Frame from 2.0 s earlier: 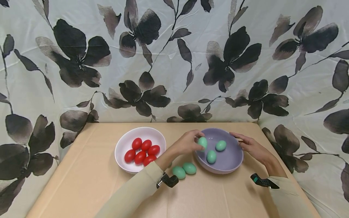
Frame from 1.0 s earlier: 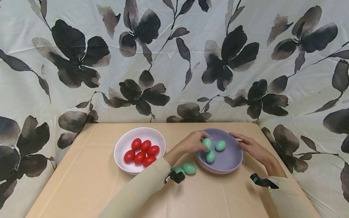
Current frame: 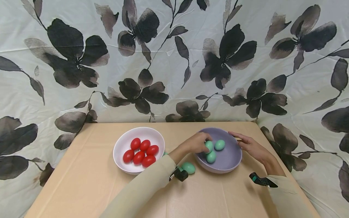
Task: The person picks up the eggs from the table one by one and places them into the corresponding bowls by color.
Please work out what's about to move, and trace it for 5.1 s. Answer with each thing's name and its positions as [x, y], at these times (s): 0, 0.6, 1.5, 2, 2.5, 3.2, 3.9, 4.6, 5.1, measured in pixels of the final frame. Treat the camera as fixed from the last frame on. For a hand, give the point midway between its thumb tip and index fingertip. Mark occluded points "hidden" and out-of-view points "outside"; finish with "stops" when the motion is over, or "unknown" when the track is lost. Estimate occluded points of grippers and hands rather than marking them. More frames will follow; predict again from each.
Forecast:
mint green egg: [209, 147] [209, 148] [208, 156] stops
mint green egg: [165, 154] [165, 154] [165, 154] [165, 154] [165, 154] [165, 154] hidden hidden [182, 157]
left hand: [210, 146] [210, 148] [209, 150] [200, 140] [188, 142] [185, 151] [184, 155] [182, 157] [180, 158]

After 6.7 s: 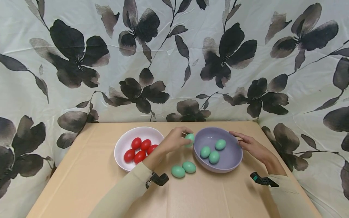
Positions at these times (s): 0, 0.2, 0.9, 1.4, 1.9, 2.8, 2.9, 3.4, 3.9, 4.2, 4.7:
mint green egg: [190, 140] [192, 139] [200, 139] [205, 142] [209, 145] [211, 148] [211, 148] [212, 150] [213, 151] [212, 154] [211, 158]
left hand: [192, 138] [195, 137] [202, 139] [207, 142] [211, 145] [214, 148] [214, 148] [215, 149] [216, 151] [215, 154] [213, 153]

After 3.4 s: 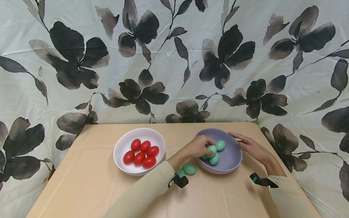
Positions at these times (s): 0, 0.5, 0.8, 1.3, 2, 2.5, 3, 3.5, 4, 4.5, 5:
mint green egg: [212, 151] [212, 152] [211, 155] [210, 158] [205, 154] stops
left hand: [214, 150] [215, 152] [214, 155] [213, 154] [202, 144] [191, 142] [186, 147] [186, 153] [187, 162] [183, 169] [179, 175]

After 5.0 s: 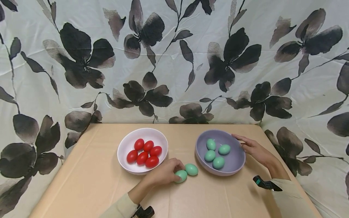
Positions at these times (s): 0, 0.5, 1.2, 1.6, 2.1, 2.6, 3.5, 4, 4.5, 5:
mint green egg: [181, 176] [180, 177] [185, 166] [191, 157] [200, 151] [209, 149] [212, 151] [213, 151] stops
left hand: [182, 176] [181, 178] [186, 167] [192, 157] [201, 151] [209, 150] [214, 152] [214, 151] [215, 153] [217, 154]

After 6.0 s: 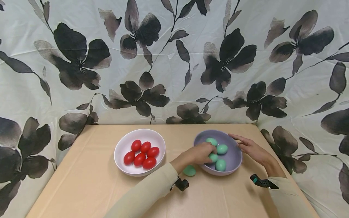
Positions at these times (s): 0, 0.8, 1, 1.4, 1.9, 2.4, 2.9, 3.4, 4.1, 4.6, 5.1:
mint green egg: [189, 171] [189, 171] [189, 171] [189, 171] [189, 171] [189, 171] [189, 170] [188, 170] [188, 163] [191, 154] [196, 150]
left hand: [213, 158] [201, 148] [196, 147] [194, 150] [191, 160] [190, 169] [190, 171] [189, 171] [189, 165] [190, 155] [197, 150]

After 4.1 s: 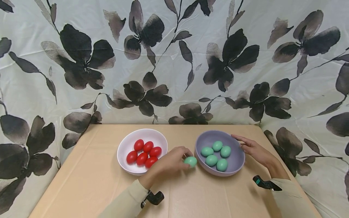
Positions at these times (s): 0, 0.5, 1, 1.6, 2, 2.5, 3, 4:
mint green egg: [190, 162] [193, 153] [199, 149] [208, 150] [211, 152] [213, 155] [213, 154] [210, 154]
left hand: [191, 164] [193, 154] [199, 149] [209, 151] [212, 152] [214, 155] stops

